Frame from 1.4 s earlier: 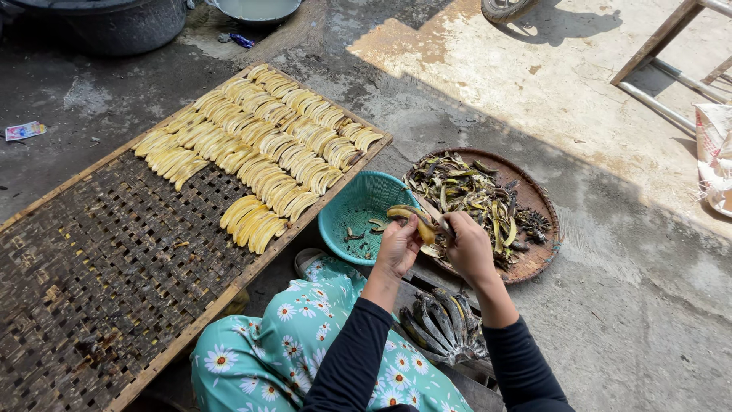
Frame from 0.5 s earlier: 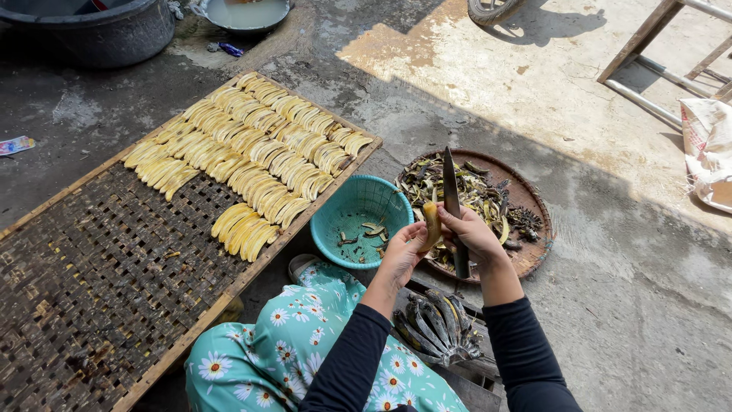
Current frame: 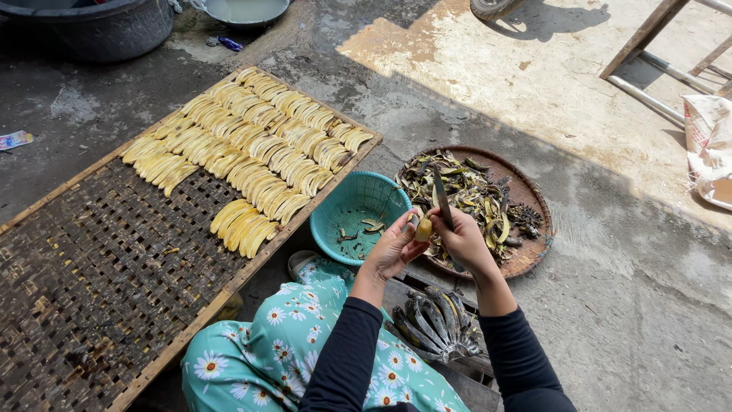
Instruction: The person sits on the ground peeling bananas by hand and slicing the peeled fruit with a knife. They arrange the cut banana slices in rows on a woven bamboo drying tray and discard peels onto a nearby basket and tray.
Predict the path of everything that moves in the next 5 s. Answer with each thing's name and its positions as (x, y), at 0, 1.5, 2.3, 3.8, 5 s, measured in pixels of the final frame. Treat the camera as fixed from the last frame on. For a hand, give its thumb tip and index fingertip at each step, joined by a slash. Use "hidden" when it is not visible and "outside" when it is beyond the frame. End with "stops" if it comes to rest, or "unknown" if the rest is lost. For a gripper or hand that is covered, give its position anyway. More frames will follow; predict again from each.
kitchen knife: (444, 211) (385, 239) hidden (386, 188) (391, 193)
peeled yellow banana: (423, 229) (380, 235) (397, 237) (236, 202) (238, 201)
left hand: (410, 225)/(419, 210) (355, 213)/(367, 206) (380, 212)/(390, 210) (236, 206)/(228, 196) (238, 204)/(230, 195)
right hand: (432, 220)/(427, 220) (406, 266)/(395, 243) (409, 248)/(403, 226) (397, 183)/(393, 166) (401, 187)/(392, 173)

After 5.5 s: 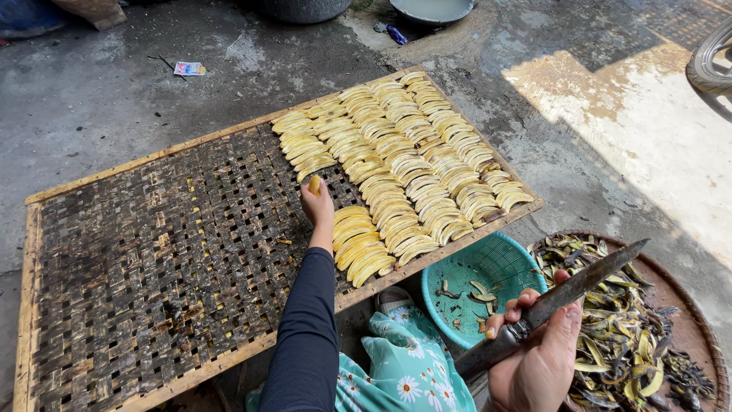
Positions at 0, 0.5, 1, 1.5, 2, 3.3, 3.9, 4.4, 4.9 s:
kitchen knife: (554, 302) (553, 301) (550, 300) (550, 300) (652, 338) outside outside outside (576, 394)
peeled yellow banana: (315, 184) (345, 198) (348, 203) (348, 203) hidden hidden hidden hidden hidden
dark-skinned banana: hidden hidden hidden hidden hidden (517, 404) outside (582, 410) (577, 379)
left hand: (324, 177)/(316, 181) (341, 176)/(336, 180) (338, 201)/(333, 193) (331, 206)/(332, 196) (367, 180)/(365, 169) outside outside (582, 406)/(588, 398) (563, 383)/(577, 367)
right hand: (576, 308)/(561, 278) (576, 304)/(560, 274) (575, 304)/(558, 274) (572, 302)/(558, 271) (679, 348)/(665, 311) outside outside outside outside/(617, 395)

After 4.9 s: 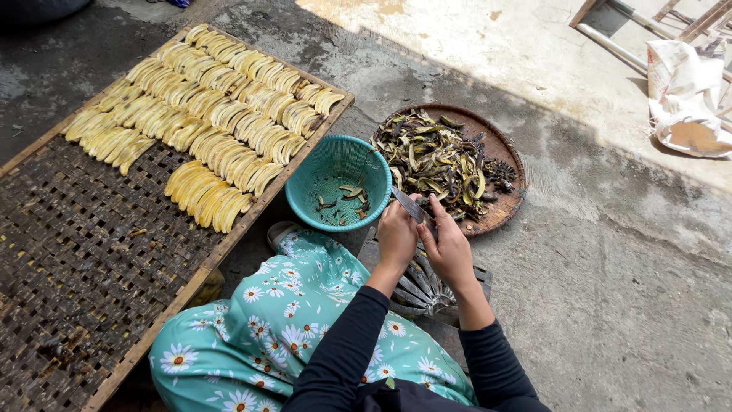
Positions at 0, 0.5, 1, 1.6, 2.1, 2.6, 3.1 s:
kitchen knife: (414, 211) (417, 204) (448, 201) (469, 180) (438, 154) (384, 176) (410, 165)
dark-skinned banana: (416, 203) (425, 204) (425, 203) (358, 189) (378, 187) (375, 186) (394, 188)
left hand: (414, 213)/(417, 196) (420, 216)/(424, 197) (416, 209)/(428, 194) (334, 184)/(342, 169) (368, 179)/(373, 174) (372, 182)/(375, 174) (384, 183)/(387, 176)
right hand: (422, 225)/(436, 195) (425, 221)/(438, 196) (455, 193)/(442, 202) (477, 160)/(468, 173) (425, 153)/(425, 146) (397, 193)/(394, 182) (408, 182)/(406, 183)

